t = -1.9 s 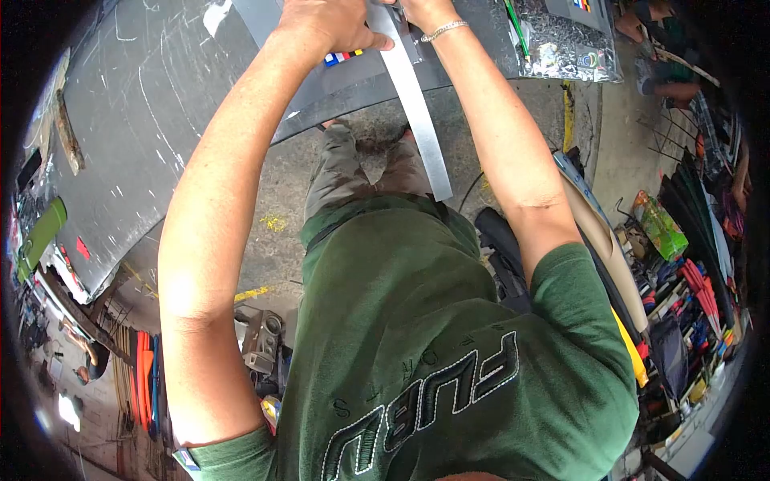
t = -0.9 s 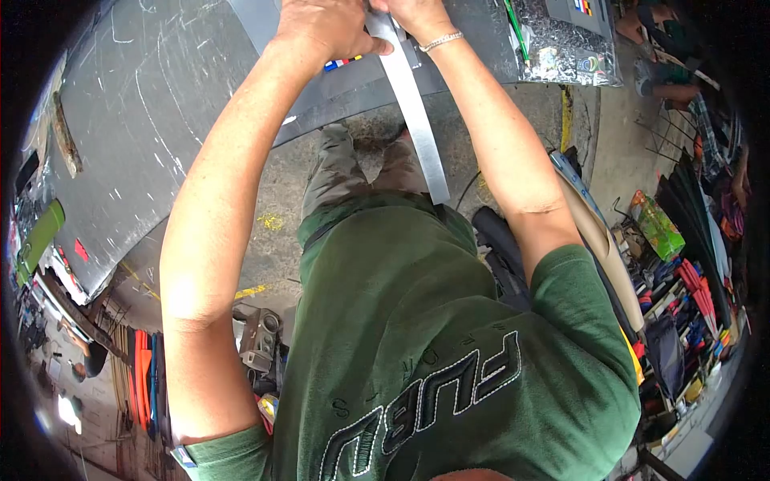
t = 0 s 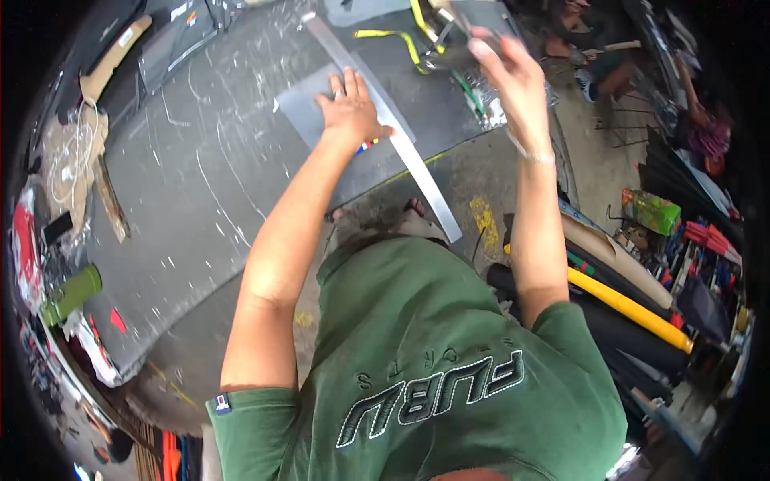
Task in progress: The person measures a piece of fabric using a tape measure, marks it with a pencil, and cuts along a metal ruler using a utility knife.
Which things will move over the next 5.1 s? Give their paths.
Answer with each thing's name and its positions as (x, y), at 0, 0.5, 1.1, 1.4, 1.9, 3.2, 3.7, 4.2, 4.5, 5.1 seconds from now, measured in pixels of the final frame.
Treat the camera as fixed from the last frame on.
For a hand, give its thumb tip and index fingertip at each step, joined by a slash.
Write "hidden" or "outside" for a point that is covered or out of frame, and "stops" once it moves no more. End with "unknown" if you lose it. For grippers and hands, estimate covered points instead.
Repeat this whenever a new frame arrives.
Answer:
long metal ruler: (389, 125) (392, 124) (419, 105) (456, 96) (435, 101) (370, 135) (367, 132) (375, 128) stops
utility knife: (463, 24) (478, 186) (495, 174) (524, 172) (491, 182) (430, 201) (432, 197) (437, 173) (438, 172) (430, 159)
gray fabric piece with flag patch: (345, 126) (345, 126) (359, 134) (391, 129) (383, 96) (394, 99) stops
left hand: (391, 133)/(355, 75) (392, 136)/(354, 75) (346, 123)/(312, 112) (373, 148)/(361, 113) (354, 121)/(328, 88) (339, 110)/(330, 86) (333, 111)/(324, 84) (354, 106)/(337, 81) stops
right hand: (476, 47)/(481, 35) (469, 178)/(461, 176) (488, 175)/(489, 172) (514, 171)/(510, 173) (475, 176)/(470, 185) (420, 199)/(421, 194) (421, 199)/(421, 190) (421, 177)/(419, 182) (421, 178)/(420, 184) (415, 167)/(414, 169)

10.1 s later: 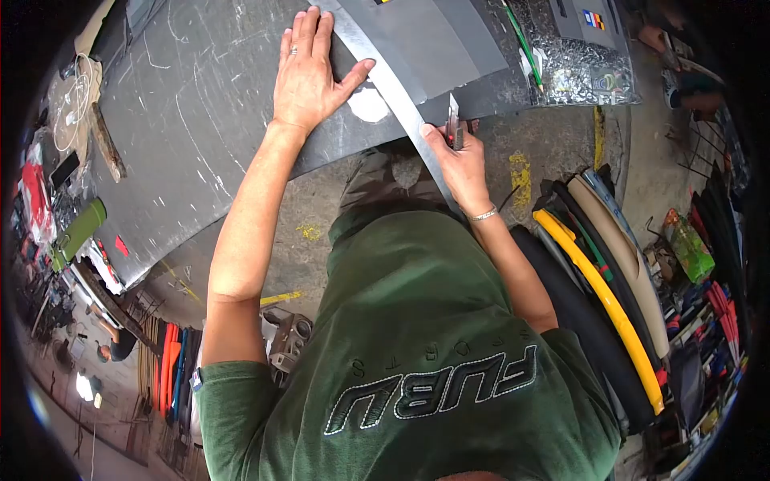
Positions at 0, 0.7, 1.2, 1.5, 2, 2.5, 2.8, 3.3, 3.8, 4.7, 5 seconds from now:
long metal ruler: (387, 84) (388, 85) (386, 82) (383, 78) (382, 77) (382, 76) (381, 75) (382, 76) (380, 69) (380, 71) (380, 75)
left hand: (366, 63)/(324, 15) (373, 64)/(329, 15) (371, 63)/(330, 14) (370, 62)/(328, 13) (371, 64)/(324, 14) (370, 64)/(325, 13) (370, 64)/(325, 13) (371, 64)/(326, 13) (366, 63)/(326, 13) (379, 77)/(332, 8) (379, 77)/(331, 10)

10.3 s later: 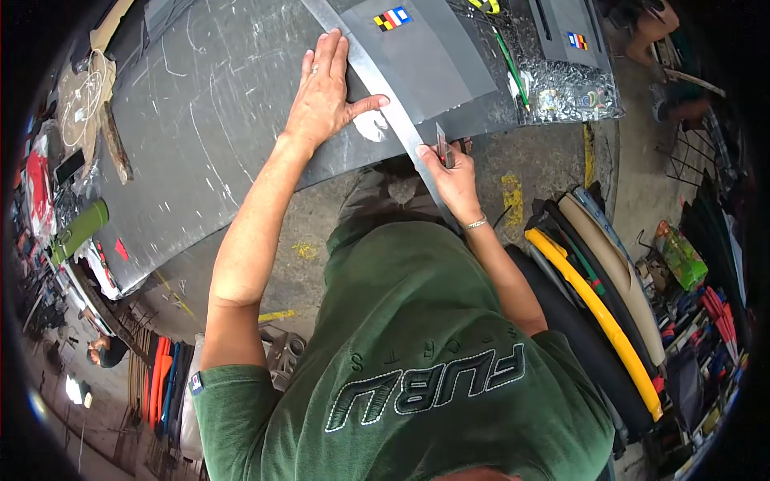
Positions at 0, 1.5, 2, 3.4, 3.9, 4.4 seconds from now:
utility knife: (444, 147) (381, 66) (371, 55) (390, 94) (411, 124) (434, 121)
right hand: (421, 149)/(425, 153) (394, 90)/(390, 51) (384, 76)/(374, 42) (407, 115)/(391, 75) (427, 151)/(419, 111) (433, 152)/(436, 118)

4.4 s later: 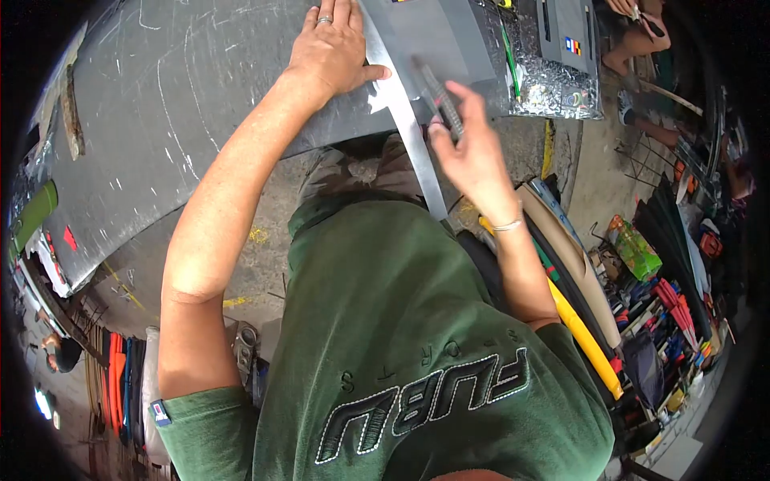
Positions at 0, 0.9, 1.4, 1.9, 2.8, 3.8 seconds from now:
utility knife: (440, 99) (427, 54) (399, 53) (399, 54) (396, 60) (579, 99)
right hand: (437, 130)/(441, 96) outside outside outside outside (549, 92)/(550, 85)

